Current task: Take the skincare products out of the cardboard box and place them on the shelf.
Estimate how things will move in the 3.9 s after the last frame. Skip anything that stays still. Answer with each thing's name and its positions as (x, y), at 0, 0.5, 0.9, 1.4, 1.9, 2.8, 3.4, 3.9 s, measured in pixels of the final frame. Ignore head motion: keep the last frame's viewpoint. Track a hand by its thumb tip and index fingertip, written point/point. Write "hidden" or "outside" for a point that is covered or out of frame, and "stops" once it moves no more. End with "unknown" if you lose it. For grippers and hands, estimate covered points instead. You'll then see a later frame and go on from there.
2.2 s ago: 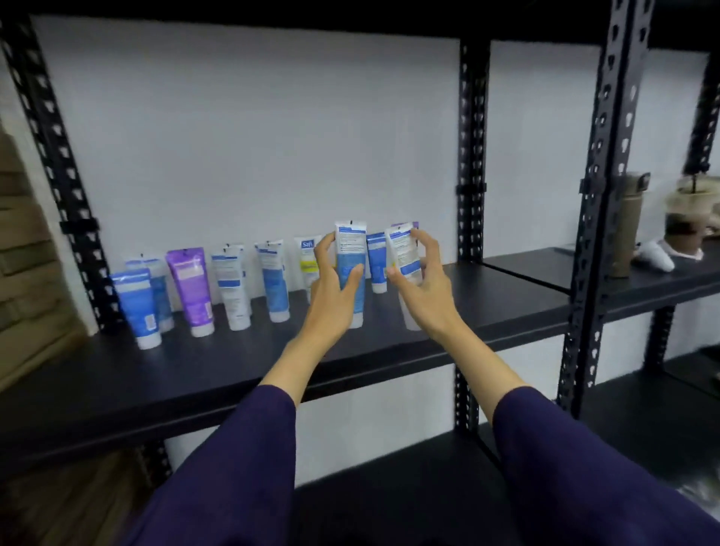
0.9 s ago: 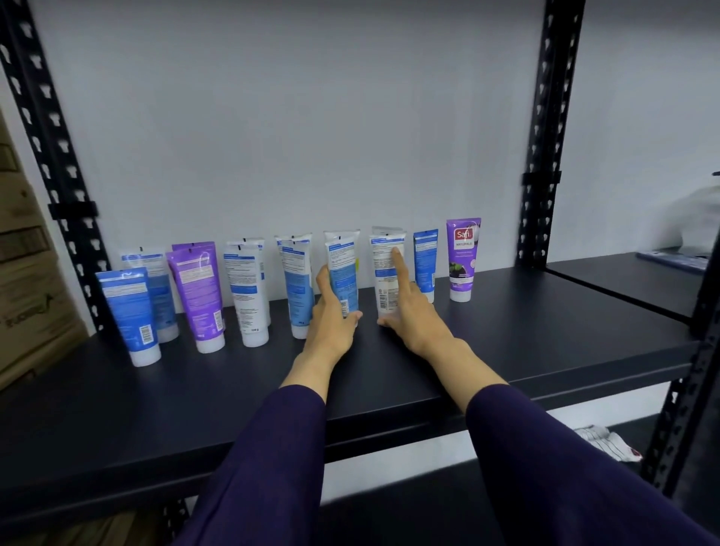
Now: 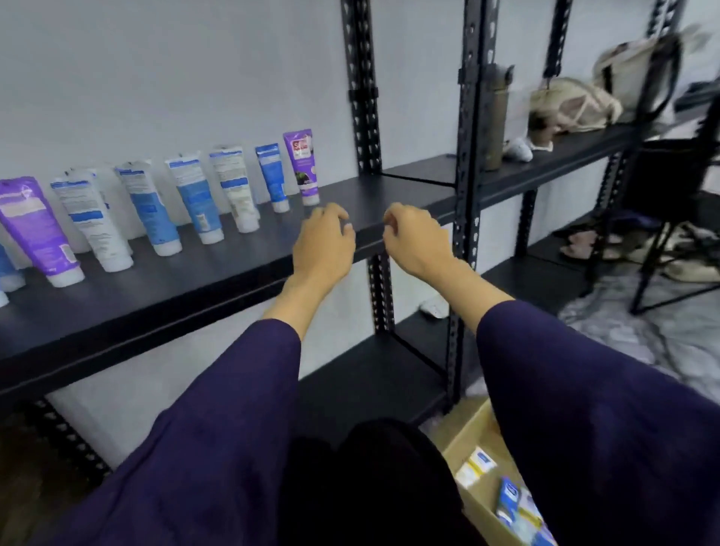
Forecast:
white and yellow Safi tube: (475, 466) (475, 466) (475, 466) (475, 466) (484, 463) (513, 414) (400, 190) (259, 186)
purple tube: hidden (590, 522) (590, 522) (580, 504) (561, 507) (558, 422) (454, 196) (310, 162)
left hand: (346, 220)/(344, 214) (558, 373)/(555, 373) (525, 445)/(525, 447) (517, 509)/(508, 499) (500, 486)/(488, 470) (511, 443)/(500, 407) (418, 210)/(381, 169) (285, 194)/(244, 167)
right hand: (391, 224)/(389, 220) (592, 397)/(589, 383) (577, 482)/(579, 477) (563, 536)/(585, 517) (555, 532)/(578, 525) (548, 444)/(566, 435) (436, 217)/(462, 191) (296, 187)/(324, 164)

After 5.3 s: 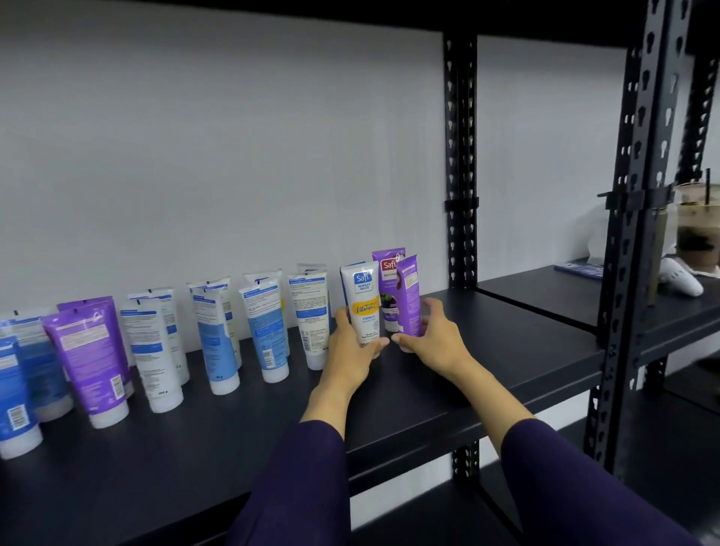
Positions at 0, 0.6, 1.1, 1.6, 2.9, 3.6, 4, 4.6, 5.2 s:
blue Safi Naturals tube: hidden hidden hidden hidden outside outside outside (616, 435) (392, 329)
white tube with blue stripes: hidden hidden hidden hidden outside outside outside outside (457, 317)
left hand: (385, 338)/(357, 306) (371, 337)/(339, 287) (380, 344)/(347, 297) (495, 375)/(493, 366) outside outside outside (631, 463)/(597, 400) (413, 348)/(385, 308)
right hand: (393, 333)/(418, 300) (397, 329)/(412, 291) (400, 333)/(412, 297) (566, 396)/(553, 375) outside outside outside (665, 475)/(719, 427) (429, 328)/(469, 281)

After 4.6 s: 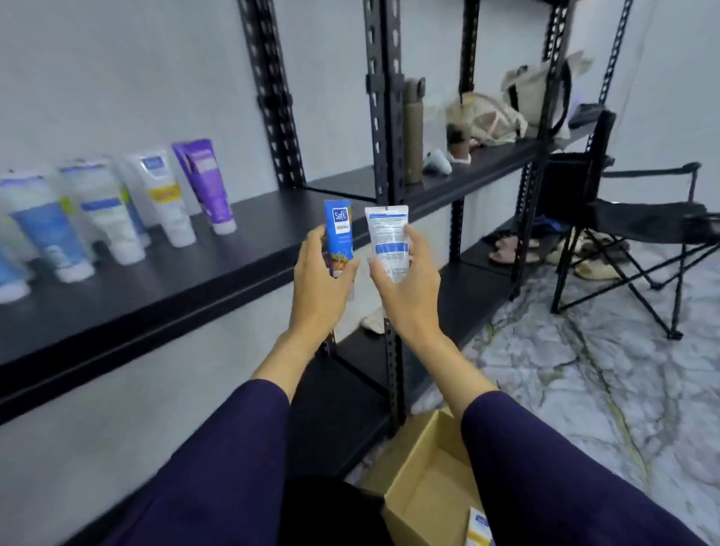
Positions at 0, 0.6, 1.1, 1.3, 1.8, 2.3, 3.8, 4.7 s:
blue Safi Naturals tube: (340, 239) (198, 209) (241, 201) (251, 197) (252, 194) (250, 195) (238, 173) (238, 173)
white tube with blue stripes: (389, 243) (226, 175) (250, 172) (259, 166) (241, 145) (228, 137) stops
left hand: (357, 259)/(337, 224) (206, 216)/(172, 183) (246, 210)/(220, 183) (256, 202)/(236, 179) (258, 198)/(238, 179) (258, 212)/(244, 192) (298, 235)/(302, 232) (478, 504)/(479, 500)
right hand: (371, 259)/(401, 225) (214, 194)/(247, 151) (257, 209)/(268, 188) (265, 204)/(274, 186) (259, 199)/(261, 188) (275, 199)/(263, 187) (341, 237)/(341, 230) (511, 526)/(512, 521)

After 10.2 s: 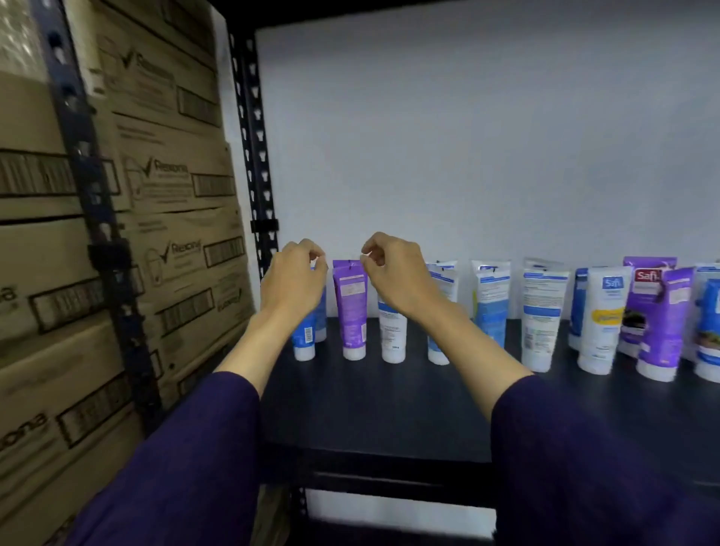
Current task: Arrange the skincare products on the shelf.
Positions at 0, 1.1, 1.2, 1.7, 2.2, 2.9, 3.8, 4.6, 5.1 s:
white, blue and yellow Safi tube: (319, 316) (317, 288) (314, 282) (312, 284) (304, 277) (305, 277) hidden (322, 313) (322, 313)
left hand: (318, 255)/(321, 254) (310, 262)/(321, 257) (305, 261)/(317, 256) (302, 264)/(318, 265) (311, 262)/(313, 263) (312, 260)/(316, 260) (400, 253)/(409, 249) (381, 260)/(396, 262) (397, 260)/(395, 262)
right hand: (363, 252)/(363, 249) (345, 262)/(344, 259) (343, 259)/(345, 254) (352, 261)/(342, 253) (342, 261)/(344, 260) (343, 258)/(342, 257) (442, 258)/(437, 249) (458, 256)/(429, 263) (434, 264)/(433, 263)

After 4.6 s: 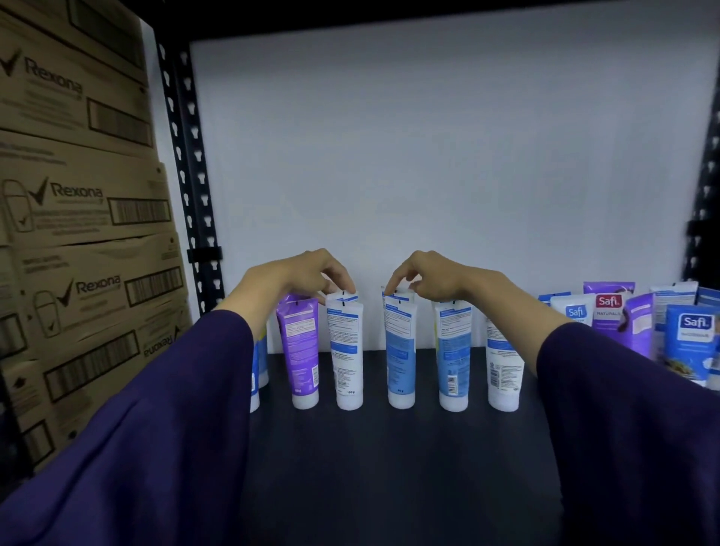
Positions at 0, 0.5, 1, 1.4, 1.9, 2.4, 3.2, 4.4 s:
left hand: (334, 292)/(351, 293) (352, 291)/(350, 293) (345, 289)/(353, 289) (351, 284)/(358, 284) (445, 282)/(451, 279) (456, 293)/(458, 283) (505, 266)/(507, 263) (556, 287)/(559, 280)
right hand: (417, 285)/(386, 293) (392, 295)/(391, 293) (396, 290)/(390, 288) (399, 285)/(393, 279) (484, 278)/(477, 271) (505, 292)/(498, 287) (554, 267)/(544, 261) (602, 278)/(598, 275)

